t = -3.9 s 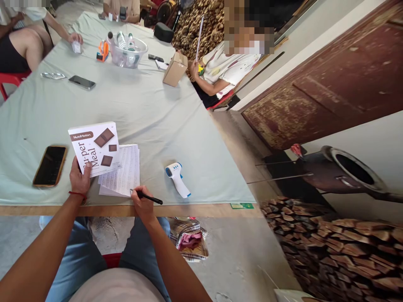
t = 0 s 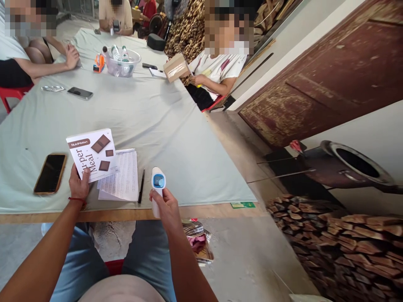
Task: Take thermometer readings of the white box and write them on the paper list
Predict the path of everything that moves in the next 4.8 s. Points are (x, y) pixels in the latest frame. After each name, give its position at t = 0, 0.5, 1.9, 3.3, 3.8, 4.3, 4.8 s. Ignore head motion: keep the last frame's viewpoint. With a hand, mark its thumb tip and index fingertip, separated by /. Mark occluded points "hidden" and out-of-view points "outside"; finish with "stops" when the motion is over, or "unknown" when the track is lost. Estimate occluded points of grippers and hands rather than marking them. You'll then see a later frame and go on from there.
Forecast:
white and blue infrared thermometer: (158, 184) (169, 176) (173, 183) stops
black pen: (141, 186) (141, 186) (156, 204) (150, 202) stops
right hand: (153, 190)/(152, 193) (166, 184)/(171, 177) (147, 192)/(140, 185) (139, 196)/(137, 200) stops

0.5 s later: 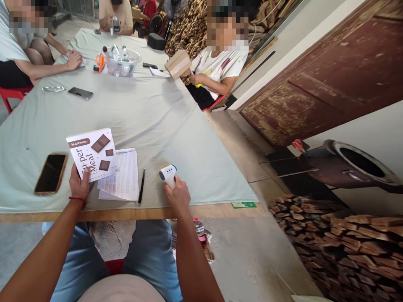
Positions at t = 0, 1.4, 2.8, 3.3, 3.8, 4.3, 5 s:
white and blue infrared thermometer: (169, 175) (173, 182) stops
black pen: (142, 186) (156, 204) (150, 201) stops
right hand: (166, 184)/(171, 177) (147, 192)/(140, 185) (139, 196)/(137, 199) stops

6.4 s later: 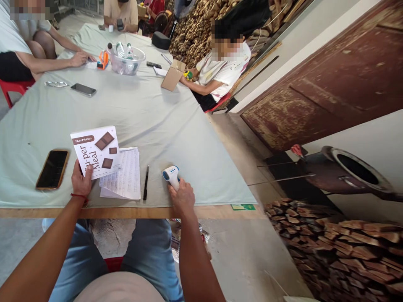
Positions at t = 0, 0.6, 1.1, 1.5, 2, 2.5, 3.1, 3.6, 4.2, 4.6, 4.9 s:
white and blue infrared thermometer: (172, 177) (112, 173) (111, 173) (110, 173) (111, 173) (147, 178) (176, 180) (170, 175) (172, 184) stops
black pen: (146, 184) (146, 184) (146, 184) (146, 184) (146, 184) (146, 184) (146, 184) (146, 184) (154, 183) (157, 204) (148, 203)
right hand: (171, 185)/(178, 178) (109, 182)/(111, 191) (106, 180)/(109, 189) (107, 180)/(110, 188) (107, 180)/(109, 190) (140, 185)/(141, 194) (168, 185)/(166, 189) (165, 182)/(168, 174) (155, 181)/(149, 173) (150, 190)/(144, 184) (134, 194)/(133, 194)

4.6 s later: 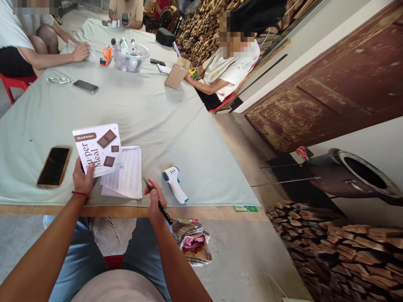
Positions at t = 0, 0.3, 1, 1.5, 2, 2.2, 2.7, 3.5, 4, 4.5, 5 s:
black pen: (159, 204) (149, 202) (145, 201) (145, 202) (145, 201) (146, 201) (149, 201) (147, 201) (148, 201) (148, 201) (155, 202)
right hand: (152, 190)/(146, 183) (135, 193)/(134, 193) (133, 194)/(133, 199) (134, 194)/(134, 199) (135, 194)/(135, 198) (135, 194)/(135, 198) (137, 193)/(137, 198) (136, 194)/(136, 198) (136, 194)/(137, 199) (137, 194)/(138, 199) (145, 190)/(143, 190)

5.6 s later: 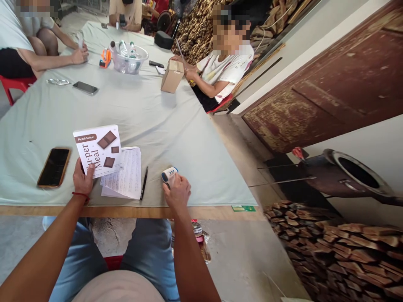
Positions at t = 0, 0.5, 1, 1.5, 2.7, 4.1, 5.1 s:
white and blue infrared thermometer: (169, 176) (130, 176) (112, 173) (113, 173) (164, 183) (174, 184) (174, 184)
black pen: (144, 184) (144, 184) (144, 184) (144, 184) (144, 184) (151, 179) (159, 199)
right hand: (165, 183)/(172, 174) (128, 186)/(128, 191) (108, 180)/(111, 188) (108, 180)/(111, 187) (159, 191)/(157, 191) (151, 184)/(146, 175) (142, 193)/(142, 193)

